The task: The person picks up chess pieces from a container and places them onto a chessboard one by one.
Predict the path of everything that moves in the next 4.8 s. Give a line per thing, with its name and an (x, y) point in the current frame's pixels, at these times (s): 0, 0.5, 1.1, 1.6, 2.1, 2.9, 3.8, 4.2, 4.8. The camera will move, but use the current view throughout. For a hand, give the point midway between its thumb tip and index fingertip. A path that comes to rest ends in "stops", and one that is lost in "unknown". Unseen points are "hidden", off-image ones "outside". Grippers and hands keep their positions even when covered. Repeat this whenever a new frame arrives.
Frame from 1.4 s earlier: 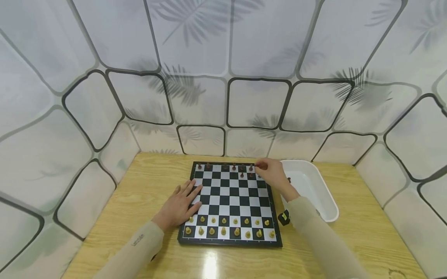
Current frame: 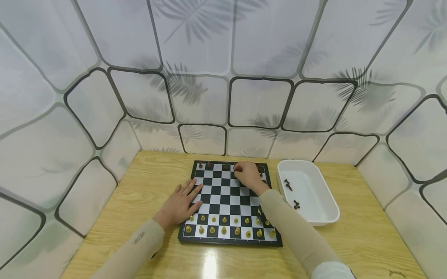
right hand: (234, 170) (234, 172) (233, 172) (233, 172) (236, 168) (284, 176) (294, 197) (294, 202) (294, 204)

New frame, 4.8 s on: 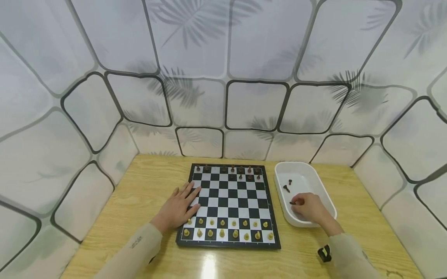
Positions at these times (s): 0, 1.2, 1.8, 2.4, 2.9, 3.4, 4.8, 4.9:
dark brown chess pawn: (292, 203) (290, 187) (274, 177) (246, 169) (232, 166) (226, 169) (223, 174) (223, 175)
right hand: (291, 205) (288, 187) (271, 178) (245, 171) (231, 169) (225, 169) (223, 174) (223, 174)

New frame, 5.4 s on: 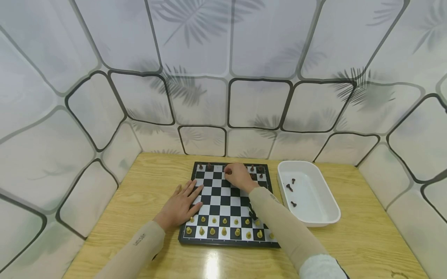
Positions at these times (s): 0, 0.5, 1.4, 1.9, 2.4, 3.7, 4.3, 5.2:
dark brown chess bishop: (289, 188) (289, 188) (289, 188) (288, 186) (288, 186) (287, 172) (265, 163) (236, 157)
right hand: (225, 173) (244, 159) (288, 176) (289, 185) (287, 187) (286, 173) (265, 165) (234, 159)

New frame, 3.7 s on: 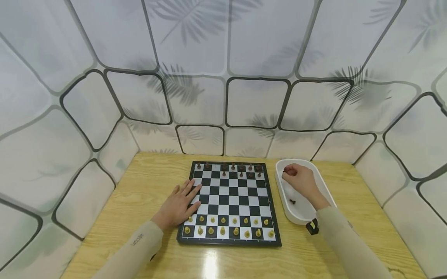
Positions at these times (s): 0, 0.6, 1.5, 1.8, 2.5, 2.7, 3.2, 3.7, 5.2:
dark brown chess bishop: (285, 170) (264, 162) (234, 157) (228, 154) (221, 151) (218, 152) (217, 155) (216, 158) (216, 165)
right hand: (284, 172) (263, 164) (232, 158) (227, 155) (220, 153) (218, 154) (215, 156) (214, 159) (215, 166)

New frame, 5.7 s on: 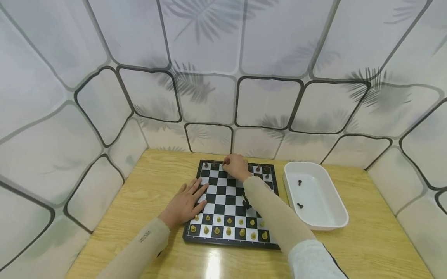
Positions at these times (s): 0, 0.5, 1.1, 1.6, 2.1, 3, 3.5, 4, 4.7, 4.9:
dark brown chess pawn: (300, 205) (300, 205) (300, 205) (300, 205) (300, 205) (300, 204) (302, 194) (284, 175) (241, 164) (234, 164)
right hand: (223, 165) (237, 153) (279, 162) (297, 182) (298, 198) (298, 206) (300, 196) (282, 176) (241, 167) (232, 165)

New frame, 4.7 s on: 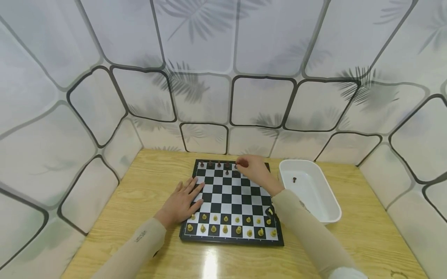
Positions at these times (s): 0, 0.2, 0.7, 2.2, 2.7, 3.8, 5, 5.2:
dark brown chess pawn: (237, 163) (230, 162) (221, 164) (219, 171) stops
right hand: (236, 165) (228, 164) (220, 166) (217, 170) (220, 165) (289, 162) (291, 179) (290, 181)

